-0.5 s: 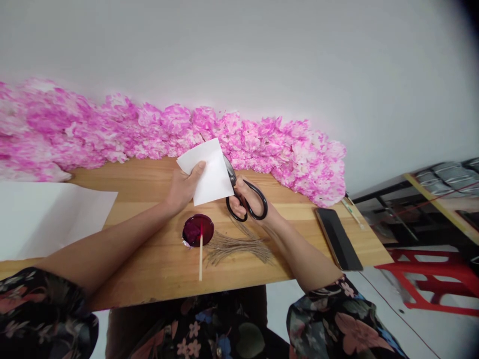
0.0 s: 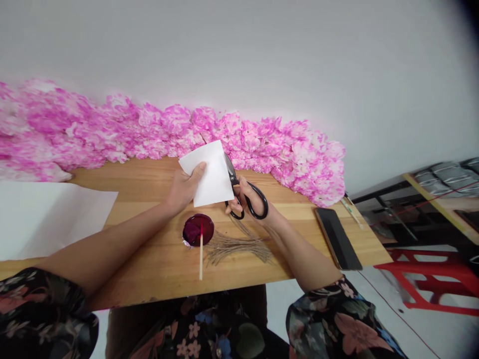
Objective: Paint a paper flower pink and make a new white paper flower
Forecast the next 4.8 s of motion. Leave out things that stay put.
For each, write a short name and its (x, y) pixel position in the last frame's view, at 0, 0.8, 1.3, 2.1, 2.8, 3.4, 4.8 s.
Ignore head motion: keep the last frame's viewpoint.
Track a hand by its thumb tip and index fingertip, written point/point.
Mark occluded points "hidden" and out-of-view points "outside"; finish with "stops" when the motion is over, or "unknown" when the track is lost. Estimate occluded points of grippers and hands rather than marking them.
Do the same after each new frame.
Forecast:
small white paper square stack: (210, 174) (211, 174) (216, 179) (217, 182) (217, 183) (215, 183) (210, 178)
black scissors: (242, 192) (242, 192) (245, 190) (246, 189) (246, 189) (245, 188) (274, 194)
left hand: (207, 160)/(206, 164) (209, 162)/(208, 166) (216, 168)/(214, 172) (218, 171)/(215, 177) (219, 172)/(216, 176) (217, 171)/(214, 176) (202, 171)/(202, 161)
right hand: (239, 178)/(235, 194) (241, 176)/(236, 195) (245, 173)/(237, 198) (246, 171)/(238, 192) (242, 173)/(240, 191) (239, 174)/(237, 186) (219, 184)/(227, 191)

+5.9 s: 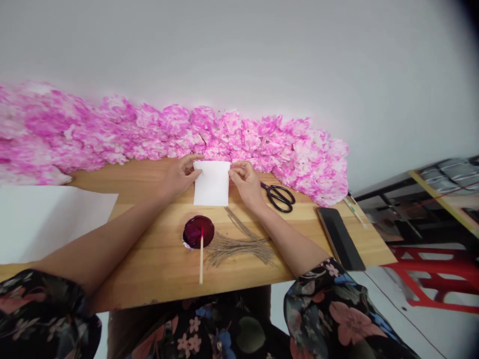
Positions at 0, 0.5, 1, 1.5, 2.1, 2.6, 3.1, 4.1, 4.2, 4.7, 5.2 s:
small white paper square stack: (212, 182) (211, 186) (211, 187) (210, 186) (210, 184) (209, 182) (209, 182) (211, 181) (212, 177) (214, 169) (215, 176)
left hand: (204, 172)/(203, 160) (205, 173)/(202, 172) (206, 172)/(202, 172) (207, 174)/(203, 172) (204, 171)/(200, 170) (204, 169)/(197, 167) (204, 168)/(197, 166) (204, 167)/(199, 165) (205, 168)/(201, 164) (210, 172)/(208, 168) (212, 176)/(203, 173)
right hand: (229, 171)/(234, 168) (227, 172)/(230, 172) (226, 174)/(225, 173) (225, 173)/(228, 179) (223, 176)/(224, 168) (231, 223)/(236, 219) (241, 249)/(237, 241) (214, 177)/(213, 174) (217, 176)/(216, 178) stops

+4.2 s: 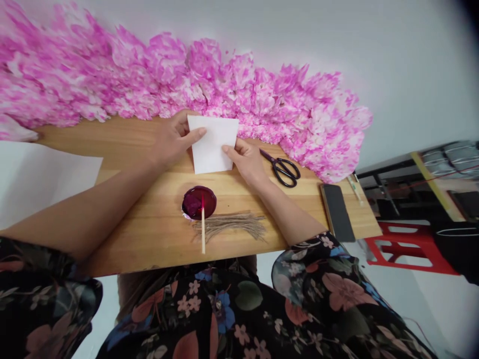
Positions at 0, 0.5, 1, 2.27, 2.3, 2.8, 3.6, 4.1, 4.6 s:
small white paper square stack: (213, 144) (217, 133) (217, 142) (214, 140) (214, 139) (210, 151) (211, 159) stops
left hand: (207, 131)/(200, 126) (211, 136)/(209, 132) (214, 140)/(204, 137) (204, 138)/(204, 126) (204, 138)/(203, 125) (202, 136)/(202, 118) (205, 135)/(208, 138) (205, 135)/(206, 133) (203, 136)/(206, 132)
right hand: (220, 142)/(218, 146) (222, 143)/(221, 145) (219, 145)/(220, 145) (220, 148)/(219, 149) (220, 148)/(219, 149) (227, 139)/(224, 134) (227, 140)/(223, 137) (225, 140)/(225, 136) (225, 141)/(226, 141)

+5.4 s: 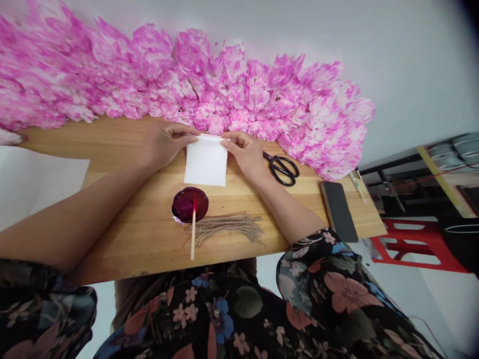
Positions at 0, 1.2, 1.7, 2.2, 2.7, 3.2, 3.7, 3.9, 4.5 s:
left hand: (198, 137)/(198, 134) (196, 144)/(195, 147) (196, 144)/(195, 150) unknown
right hand: (219, 139)/(220, 138) (224, 147)/(221, 151) (223, 149)/(220, 152) (224, 148)/(220, 153) (226, 146)/(221, 143) (222, 149)/(221, 149) (221, 150)/(219, 151) (221, 150)/(218, 152) (213, 153)/(210, 145)

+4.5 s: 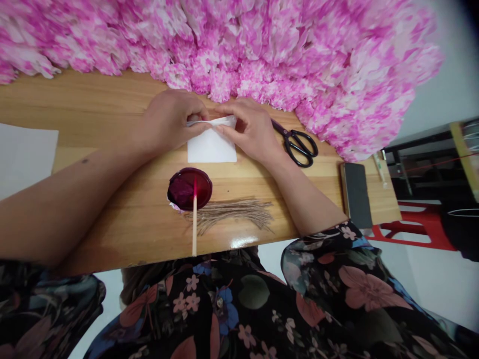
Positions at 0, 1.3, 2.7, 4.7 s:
left hand: (210, 123)/(207, 126) (202, 120)/(201, 122) (195, 120)/(194, 122) (191, 118)/(188, 128)
right hand: (216, 126)/(212, 115) (232, 111)/(226, 104) (219, 121)/(214, 123) (225, 126)/(216, 117)

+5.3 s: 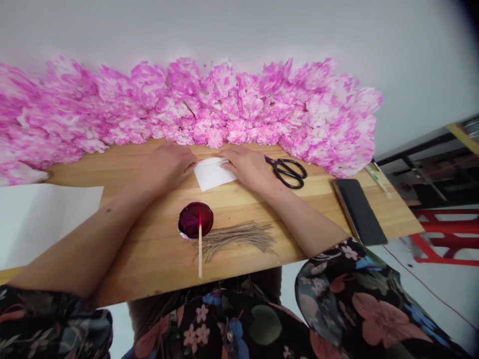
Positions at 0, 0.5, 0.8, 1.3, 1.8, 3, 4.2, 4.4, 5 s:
left hand: (194, 162)/(192, 167) (194, 163)/(195, 165) (196, 164)/(195, 166) (198, 164)/(193, 169) (197, 162)/(198, 163) (203, 165)/(206, 165) (205, 165)/(203, 168) stops

